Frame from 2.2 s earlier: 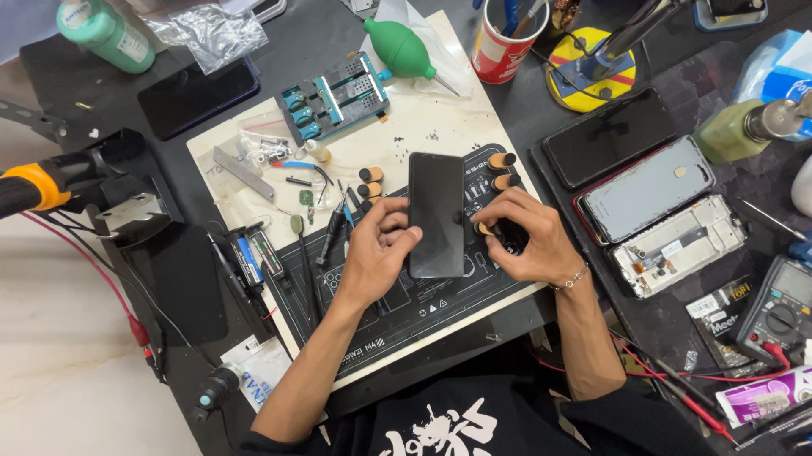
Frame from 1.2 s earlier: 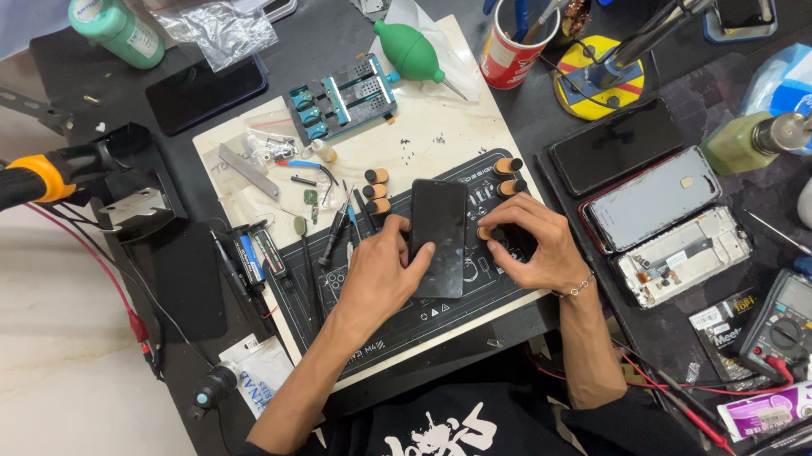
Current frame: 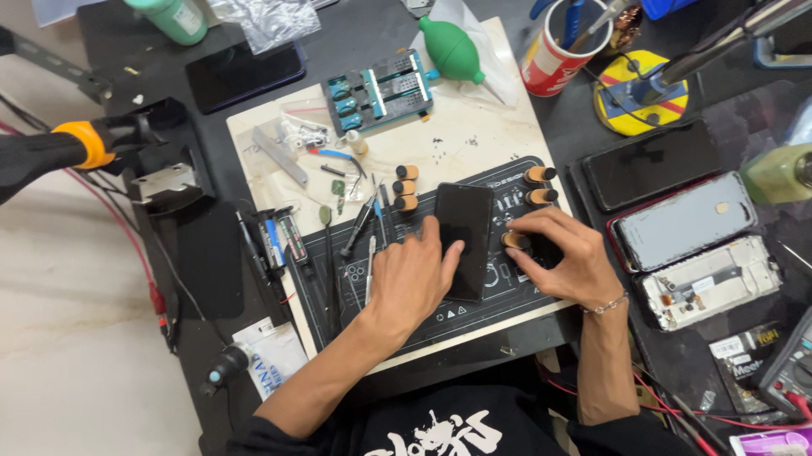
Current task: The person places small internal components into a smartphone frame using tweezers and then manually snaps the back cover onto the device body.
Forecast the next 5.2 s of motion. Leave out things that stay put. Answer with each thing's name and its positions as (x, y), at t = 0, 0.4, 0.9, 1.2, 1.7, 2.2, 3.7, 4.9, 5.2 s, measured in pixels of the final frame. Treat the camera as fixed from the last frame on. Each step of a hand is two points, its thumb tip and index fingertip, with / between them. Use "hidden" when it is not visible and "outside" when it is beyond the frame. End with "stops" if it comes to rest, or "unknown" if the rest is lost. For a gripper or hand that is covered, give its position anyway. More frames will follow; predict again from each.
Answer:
orange clamp with black knob: (515, 239) (562, 228) (580, 221) (575, 217) (561, 219) (503, 223) (326, 198) (321, 204) (319, 208)
orange clamp with black knob: (540, 174) (540, 174) (550, 181) (547, 179) (494, 164) (329, 174) (305, 192) stops
left hand: (461, 245)/(428, 240) (469, 234)/(449, 240) (507, 195)/(556, 157) (518, 194)/(551, 169) (489, 180)/(491, 156) (326, 189)/(324, 167) (322, 231)/(313, 213) (319, 229)/(307, 222) (312, 226)/(303, 217)
right hand: (514, 252)/(514, 223) (555, 236)/(558, 218) (563, 226)/(566, 203) (564, 225)/(567, 201) (553, 225)/(561, 204) (502, 231)/(503, 210) (336, 210)/(329, 195) (334, 216)/(330, 202) (340, 218)/(329, 203)

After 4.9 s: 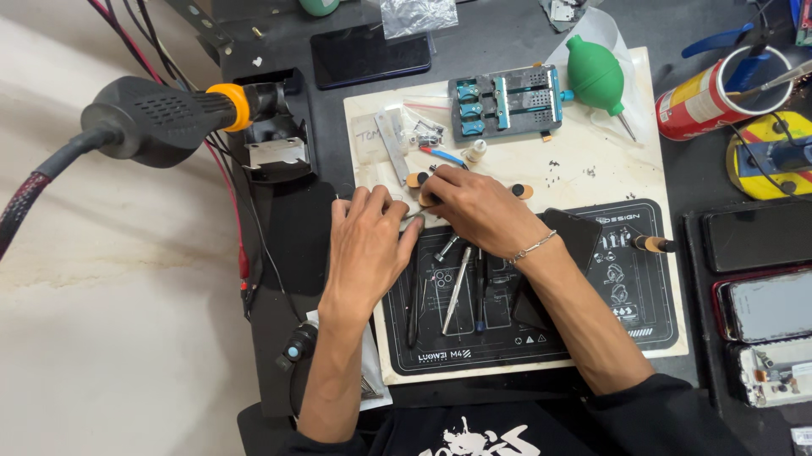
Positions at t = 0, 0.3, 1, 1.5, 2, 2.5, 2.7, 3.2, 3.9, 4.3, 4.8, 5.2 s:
orange clamp with black knob: (429, 199) (425, 201) (427, 198) (422, 198) (417, 198) (420, 197) (420, 191) (418, 180) stops
orange clamp with black knob: (417, 180) (417, 180) (417, 180) (417, 180) (417, 180) (419, 183) (419, 179) (417, 166) stops
orange clamp with black knob: (655, 244) (655, 244) (655, 244) (655, 244) (655, 244) (655, 244) (655, 244) (655, 244) (655, 244) (655, 244) (670, 254) (662, 255)
left hand: (418, 222)/(406, 213) (413, 218)/(405, 207) (404, 228)/(410, 224) (418, 211)/(409, 195) (411, 214)/(400, 186) (413, 211)/(407, 173) (413, 205)/(408, 167) (413, 192)/(406, 156) (439, 201)/(430, 201) (530, 222)/(523, 219) (643, 260)/(650, 238) (656, 265)/(663, 245)
right hand: (433, 212)/(434, 198) (437, 215)/(432, 198) (432, 209)/(431, 189) (430, 205)/(430, 186) (434, 206)/(437, 177) (432, 205)/(427, 174) (431, 198)/(426, 163) (431, 190)/(426, 149) (503, 214)/(504, 203) (619, 243)/(643, 214) (677, 268)/(697, 236) (667, 266)/(681, 245)

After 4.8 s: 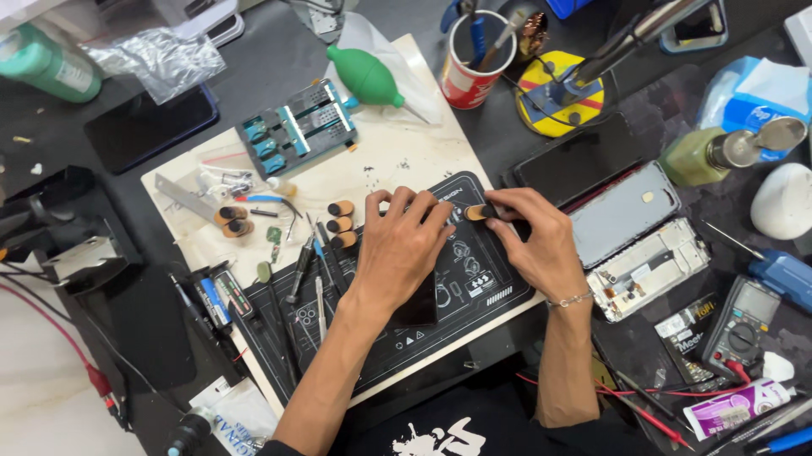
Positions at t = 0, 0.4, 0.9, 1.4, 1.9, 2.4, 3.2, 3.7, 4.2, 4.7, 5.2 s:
orange clamp with black knob: (480, 213) (474, 216) (424, 223) (284, 247) (232, 251) (230, 251) (233, 245) stops
orange clamp with black knob: (343, 239) (343, 239) (343, 239) (343, 239) (343, 239) (343, 239) (343, 239) (343, 239) (342, 244) (336, 233) (257, 261)
left hand: (450, 231)/(446, 210) (469, 228)/(465, 210) (418, 241)/(410, 216) (276, 267)/(260, 247) (227, 266)/(212, 250) (229, 263)/(213, 251) (229, 260)/(216, 254) (284, 267)/(260, 248) (345, 254)/(329, 222) (334, 251)/(334, 227) (262, 268)/(247, 257)
right hand: (488, 223)/(489, 190) (481, 225)/(481, 203) (432, 232)/(429, 209) (299, 260)/(282, 237) (228, 258)/(218, 237) (219, 256)/(211, 237) (237, 250)/(229, 234) (339, 222)/(313, 182) (352, 243)/(327, 203) (353, 228)/(332, 200) (348, 242)/(333, 221)

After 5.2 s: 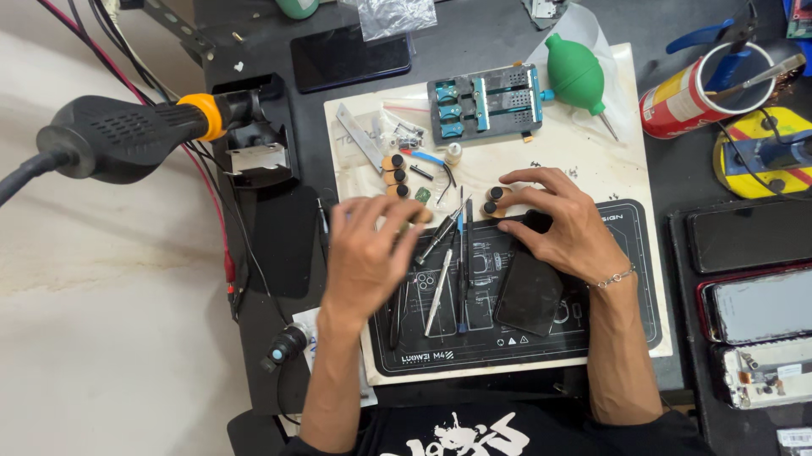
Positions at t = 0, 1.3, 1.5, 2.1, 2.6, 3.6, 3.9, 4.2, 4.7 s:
orange clamp with black knob: (494, 209) (493, 211) (493, 211) (477, 227) (441, 228) (396, 224) stops
orange clamp with black knob: (420, 217) (397, 208) stops
left hand: (424, 225)/(417, 210) (408, 248)/(385, 242) (408, 248)/(393, 246) (458, 251)/(451, 217) (437, 242)/(434, 223) (394, 235)/(385, 219) stops
right hand: (502, 230)/(498, 205) (497, 225)/(502, 204) (497, 226)/(502, 205) (481, 241)/(485, 218) (483, 234)/(484, 201) (500, 210)/(497, 182) stops

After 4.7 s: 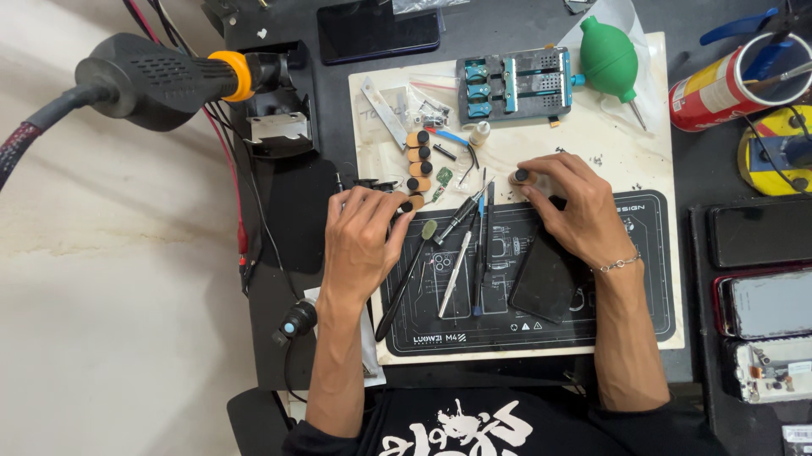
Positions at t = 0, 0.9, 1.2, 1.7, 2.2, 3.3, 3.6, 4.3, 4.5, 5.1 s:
dark Oppo smartphone: (546, 266) (546, 266) (546, 266) (546, 266) (546, 266) (546, 266) (563, 281) (578, 269) (576, 265) (583, 251)
orange clamp with black knob: (524, 176) (467, 205) (433, 213) (421, 213) stops
left hand: (410, 214)/(403, 197) (418, 217)/(411, 202) (427, 228)/(423, 206) (407, 230)/(401, 214) (412, 224)/(407, 207) (417, 225)/(402, 216) (426, 231)/(424, 226) (546, 233)/(565, 216) (545, 230)/(565, 216) (557, 235)/(569, 208)
right hand: (525, 191)/(524, 164) (471, 221)/(460, 198) (438, 228)/(437, 203) (442, 236)/(436, 214) (439, 236)/(435, 212) (454, 225)/(450, 203) (544, 232)/(547, 205) (623, 228)/(634, 198) (625, 228)/(635, 199) (605, 232)/(620, 181)

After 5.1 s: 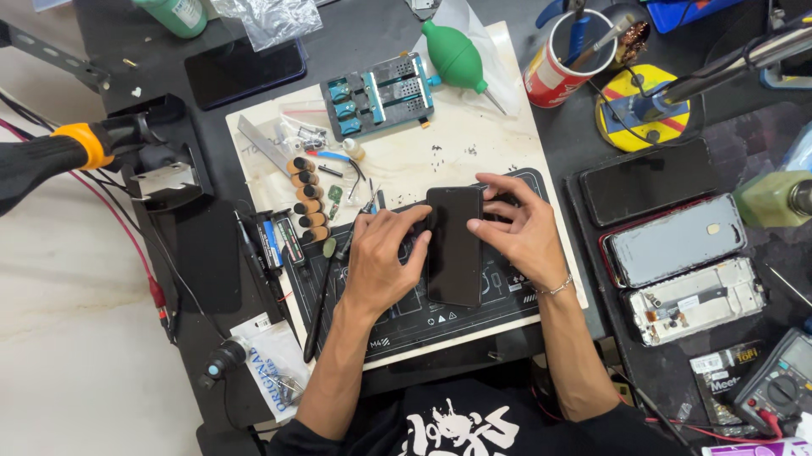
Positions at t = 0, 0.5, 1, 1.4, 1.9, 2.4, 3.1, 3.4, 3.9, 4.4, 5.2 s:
dark Oppo smartphone: (454, 246) (456, 243) (456, 238) (439, 238) (423, 231) (423, 234) (431, 231) (446, 268) (442, 260) (438, 265) (434, 270)
left hand: (426, 236)/(426, 210) (429, 242)/(420, 210) (430, 262)/(425, 243) (414, 256)/(409, 242) (397, 254)/(403, 248) (395, 256)/(413, 254) (399, 244)/(364, 211) (387, 242)/(385, 215) (397, 240)/(390, 218) (396, 240)/(384, 209) (403, 244)/(393, 214)
right hand: (467, 224)/(473, 172) (473, 217)/(474, 177) (487, 221)/(501, 181) (471, 234)/(460, 168) (463, 262)/(451, 166) (481, 252)/(460, 178) (467, 266)/(444, 194) (451, 261)/(433, 214) (450, 262)/(443, 210) (449, 274)/(436, 212) (448, 293)/(423, 231)

